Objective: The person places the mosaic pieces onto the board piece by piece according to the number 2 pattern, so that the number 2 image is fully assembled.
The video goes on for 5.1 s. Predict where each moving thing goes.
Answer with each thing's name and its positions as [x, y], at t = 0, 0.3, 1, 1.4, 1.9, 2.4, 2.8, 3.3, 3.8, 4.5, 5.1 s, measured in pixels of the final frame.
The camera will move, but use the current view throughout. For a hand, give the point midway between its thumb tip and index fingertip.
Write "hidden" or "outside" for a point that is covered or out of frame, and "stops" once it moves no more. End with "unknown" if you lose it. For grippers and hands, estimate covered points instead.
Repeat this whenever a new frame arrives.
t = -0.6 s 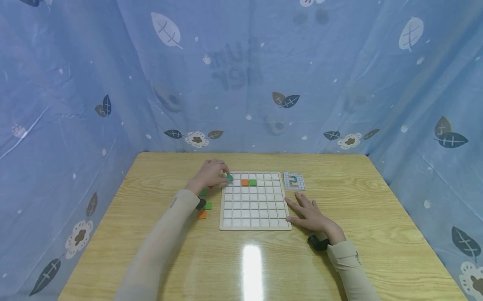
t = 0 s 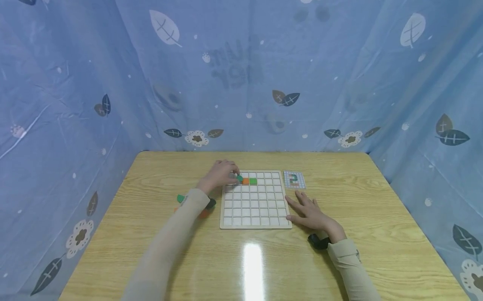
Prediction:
dark green quarter-circle mosaic piece: [239, 178] [244, 179] [254, 181] [257, 181] stops
left hand: [240, 180] [245, 181] [253, 182] [258, 183] [261, 184] [261, 183] [262, 183] [262, 183] [260, 182] [256, 180] [246, 181]

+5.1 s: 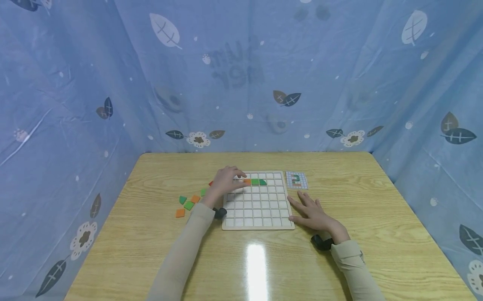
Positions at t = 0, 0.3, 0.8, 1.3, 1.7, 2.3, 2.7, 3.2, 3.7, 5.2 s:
light green square mosaic piece: [204, 192] [204, 192] [204, 192] [204, 192] [204, 192] [204, 192] [204, 192] [205, 192] [207, 192] [220, 190]
left hand: [248, 182] [243, 183] [233, 186] [224, 188] [216, 191] [209, 193] [205, 193] [204, 194] [206, 193] [220, 190]

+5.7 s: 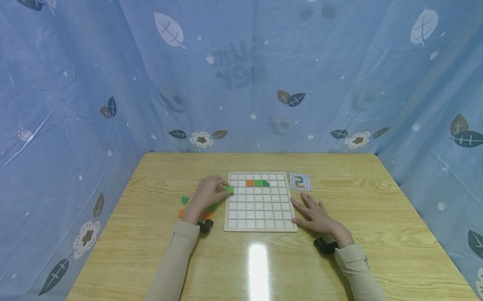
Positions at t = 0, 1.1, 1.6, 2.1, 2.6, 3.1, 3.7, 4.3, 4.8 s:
light green square mosaic piece: [230, 190] [248, 184] [255, 185] [261, 185] [265, 188] stops
left hand: [230, 191] [249, 186] [256, 186] [262, 187] [267, 190] stops

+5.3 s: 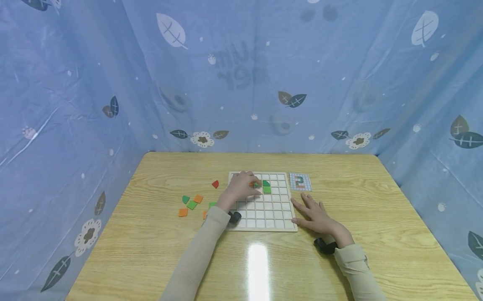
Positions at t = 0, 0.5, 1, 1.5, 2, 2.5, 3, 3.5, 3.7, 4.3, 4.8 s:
left hand: [263, 190] [256, 191] [246, 191] [235, 192] [223, 193] [211, 195] [200, 197] [192, 198] [189, 199] stops

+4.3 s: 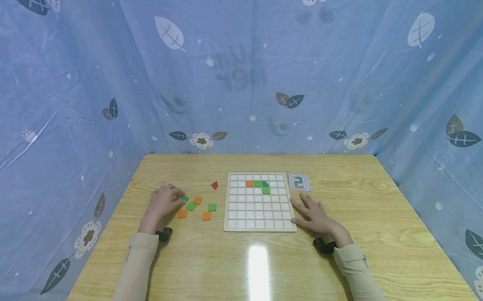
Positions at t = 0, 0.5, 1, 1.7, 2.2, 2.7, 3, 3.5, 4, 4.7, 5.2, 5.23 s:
dark green quarter-circle mosaic piece: [184, 198] [186, 196] [188, 194] [190, 192] [189, 191] [186, 192] [186, 191] [186, 190] [185, 190] [187, 190] [195, 188] [195, 188]
left hand: [185, 199] [186, 197] [186, 196] [189, 191] [190, 193] [186, 192] [184, 191] [187, 192] [185, 191] [186, 192] [194, 189] [194, 189]

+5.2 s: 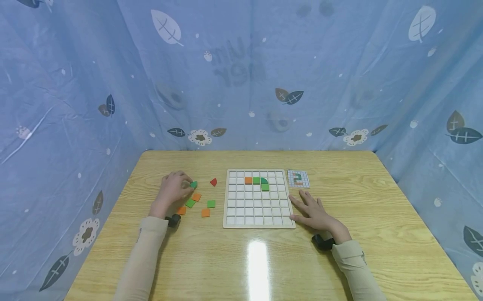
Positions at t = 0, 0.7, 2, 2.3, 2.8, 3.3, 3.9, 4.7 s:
dark green quarter-circle mosaic piece: [194, 185] [204, 184] [230, 185] [236, 188] [244, 190] [252, 192] [260, 192] [266, 194]
left hand: [193, 186] [204, 186] [231, 187] [237, 188] [244, 191] [252, 193] [262, 195] [267, 198]

